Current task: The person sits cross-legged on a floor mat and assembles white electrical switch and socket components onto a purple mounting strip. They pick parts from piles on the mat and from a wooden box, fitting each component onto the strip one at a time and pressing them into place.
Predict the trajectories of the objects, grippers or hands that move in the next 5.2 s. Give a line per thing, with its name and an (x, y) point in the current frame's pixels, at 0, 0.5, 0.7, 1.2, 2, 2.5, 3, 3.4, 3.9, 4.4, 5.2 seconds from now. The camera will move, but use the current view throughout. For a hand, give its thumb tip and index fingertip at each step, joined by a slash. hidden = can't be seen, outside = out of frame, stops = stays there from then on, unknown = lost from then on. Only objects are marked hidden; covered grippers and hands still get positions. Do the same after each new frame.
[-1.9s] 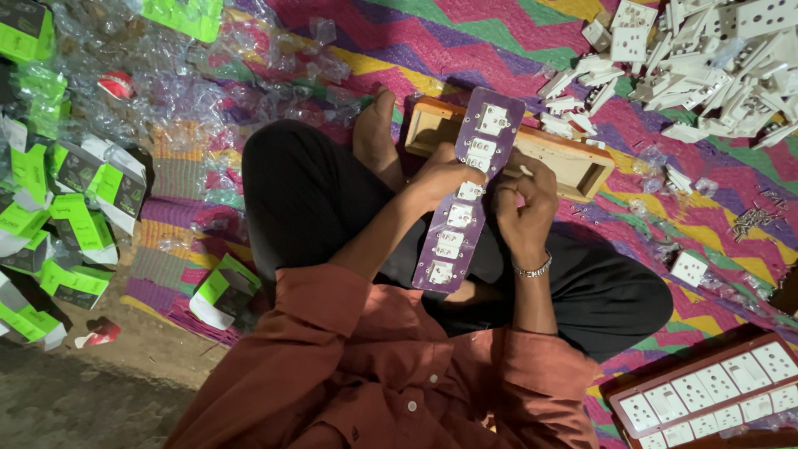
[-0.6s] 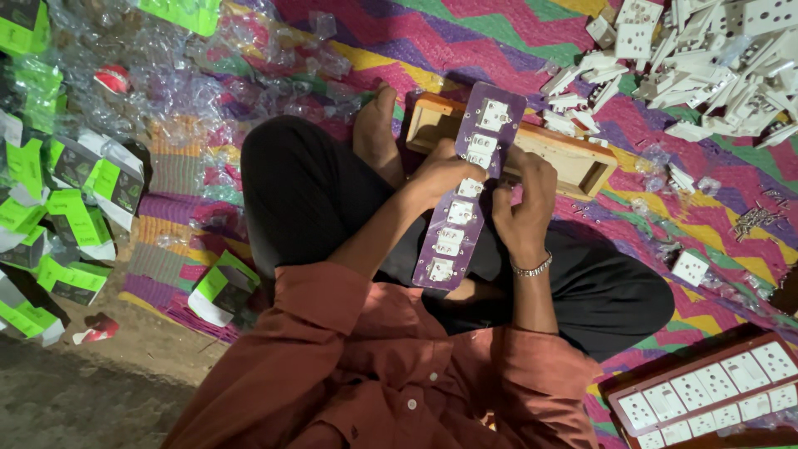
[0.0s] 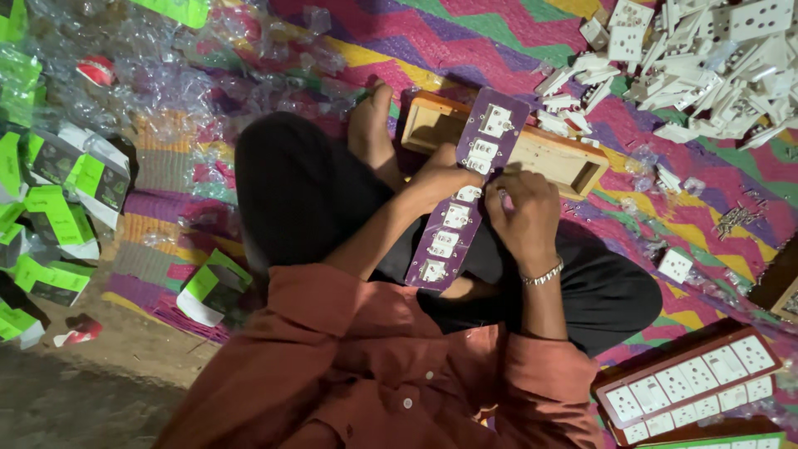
purple mounting strip with white switches and sockets: (468, 190) (467, 203) (466, 207) (459, 209) (448, 211) (450, 207) (450, 206) (451, 204) stops
left hand: (481, 180)/(489, 170) (487, 187)/(497, 180) (487, 192)/(494, 179) (475, 187)/(482, 175) (462, 181)/(467, 170) (463, 179)/(469, 167) (462, 176)/(468, 165) (467, 177)/(473, 166) (467, 176)/(472, 165) (469, 177)/(476, 167) (466, 172)/(472, 161)
right hand: (494, 186)/(499, 183) (497, 180)/(503, 177) (499, 179)/(506, 179) (498, 190)/(503, 180) (489, 188)/(494, 184) (486, 189)/(492, 177) (484, 190)/(492, 171) (484, 187)/(492, 172) (484, 187)/(490, 169) (486, 182)/(493, 172) (483, 173)/(494, 169)

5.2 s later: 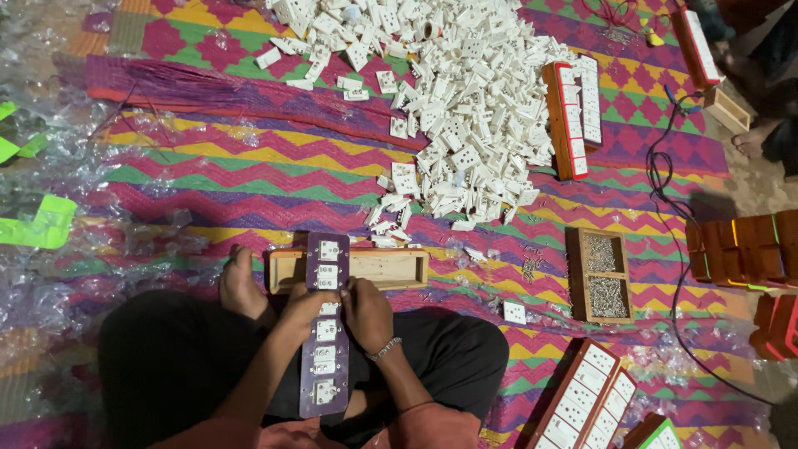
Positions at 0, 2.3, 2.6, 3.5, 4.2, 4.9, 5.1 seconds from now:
purple mounting strip with white switches and sockets: (325, 324) (334, 311) (336, 312) (330, 319) (330, 308) (340, 307) (339, 305)
right hand: (343, 291)/(350, 286) (356, 278)/(350, 284) (357, 280)/(352, 284) (344, 293)/(348, 290) (342, 297)/(349, 278) (365, 289)/(370, 267) (367, 283)/(373, 261)

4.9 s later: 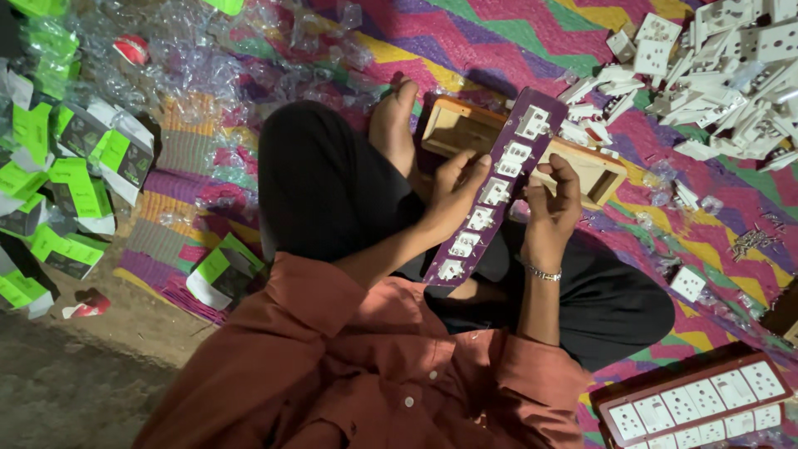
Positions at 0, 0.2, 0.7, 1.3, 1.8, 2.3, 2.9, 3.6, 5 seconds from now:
purple mounting strip with white switches and sockets: (495, 191) (496, 189) (496, 207) (494, 217) (489, 218) (491, 220) (500, 191) (514, 161) (523, 120)
left hand: (486, 160)/(492, 165) (493, 155)/(508, 149) (506, 148)/(520, 146) (507, 159)/(514, 159) (501, 151)/(502, 163) (490, 141)/(488, 169) (493, 153)/(500, 170) (489, 153)/(475, 172) (492, 157)/(494, 135)
right hand: (533, 183)/(551, 158) (542, 179)/(559, 153) (548, 172)/(535, 159) (548, 175)/(558, 156) (542, 177)/(550, 158) (544, 174)/(552, 160) (544, 177)/(529, 182) (532, 176)/(519, 182) (514, 158)/(522, 147)

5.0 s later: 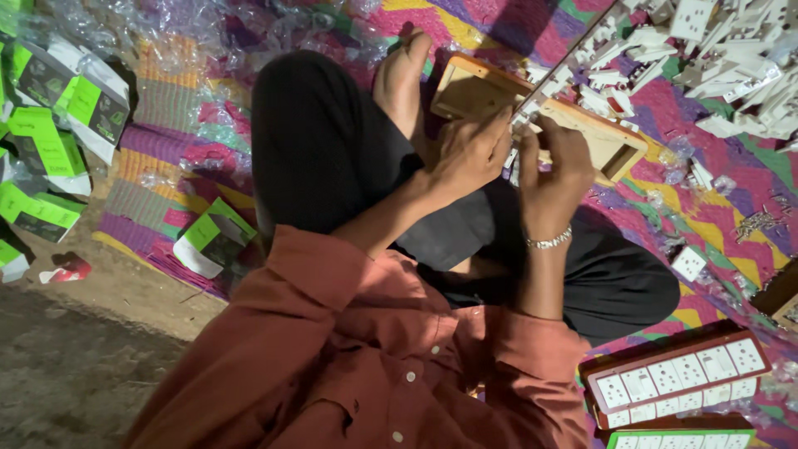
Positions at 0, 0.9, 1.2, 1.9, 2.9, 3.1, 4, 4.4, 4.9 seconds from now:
purple mounting strip with white switches and sockets: (546, 90) (553, 84) (551, 82) (577, 91) (592, 112) (581, 111) (569, 110) (571, 116) (560, 108)
left hand: (507, 129)/(511, 105) (514, 137)/(519, 106) (512, 136)/(517, 104) (521, 129)/(527, 106) (527, 143)/(538, 109) (522, 144)/(535, 111) (528, 135)/(533, 120) (525, 143)/(534, 115) (515, 135)/(530, 111)
right hand: (532, 133)/(543, 120) (533, 126)/(536, 118) (528, 128)/(531, 117) (615, 129)/(590, 106) (556, 137)/(539, 131) (545, 134)/(531, 128) (597, 140)/(558, 112) (568, 135)/(541, 123) (526, 141)/(512, 133)

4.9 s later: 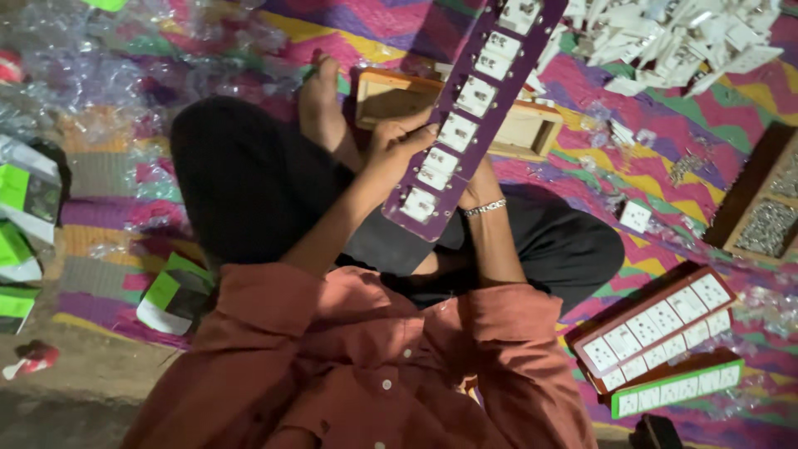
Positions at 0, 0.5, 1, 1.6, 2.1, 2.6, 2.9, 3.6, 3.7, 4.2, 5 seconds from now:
purple mounting strip with white switches and sockets: (475, 97) (473, 94) (450, 101) (425, 104) (436, 91) (478, 92) (489, 99) (505, 122) (503, 124) (499, 124) (523, 134)
left hand: (437, 131)/(447, 106) (432, 130)/(447, 108) (429, 135)/(440, 114) (417, 140)/(418, 121) (425, 131)/(430, 104) (437, 134)/(443, 109) (446, 142)/(454, 112) (453, 155)/(459, 124) (453, 154)/(459, 124) (451, 154)/(450, 156) (455, 166)/(445, 166)
right hand: (456, 134)/(442, 129) (496, 147)/(502, 139) (634, 95)/(632, 103) (683, 149)/(692, 146) (683, 175)/(691, 169) (719, 141)/(723, 147) (612, 123)/(604, 122) (480, 140)/(473, 132) (477, 139)/(470, 134) (476, 141)/(471, 134) (481, 151)/(476, 148)

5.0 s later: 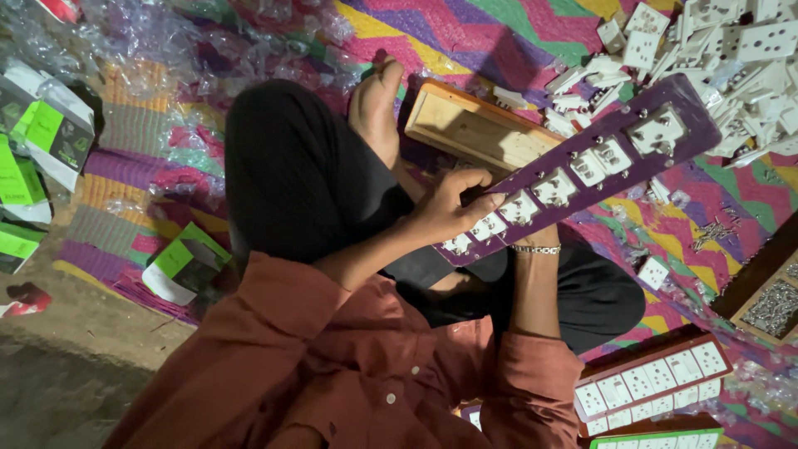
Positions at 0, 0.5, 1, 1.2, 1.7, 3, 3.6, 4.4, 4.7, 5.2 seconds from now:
purple mounting strip with white switches and sockets: (567, 178) (562, 174) (553, 160) (537, 144) (502, 120) (411, 63) (492, 90) (519, 182) (509, 177) (506, 179)
left hand: (498, 199)/(487, 196) (500, 195)/(483, 197) (496, 182)/(488, 184) (491, 169)/(485, 159) (465, 155)/(466, 153) (395, 89)/(396, 72) (460, 125)/(466, 123) (486, 192)/(490, 187) (491, 178)/(489, 178) (483, 176)/(485, 177)
right hand: (517, 183)/(512, 179) (510, 189)/(508, 176) (524, 174)/(509, 164) (569, 172)/(523, 150) (543, 163)/(530, 166) (503, 178)/(509, 160) (536, 185)/(529, 169) (514, 194)/(516, 186) (511, 186)/(512, 177) (502, 183)/(508, 176)

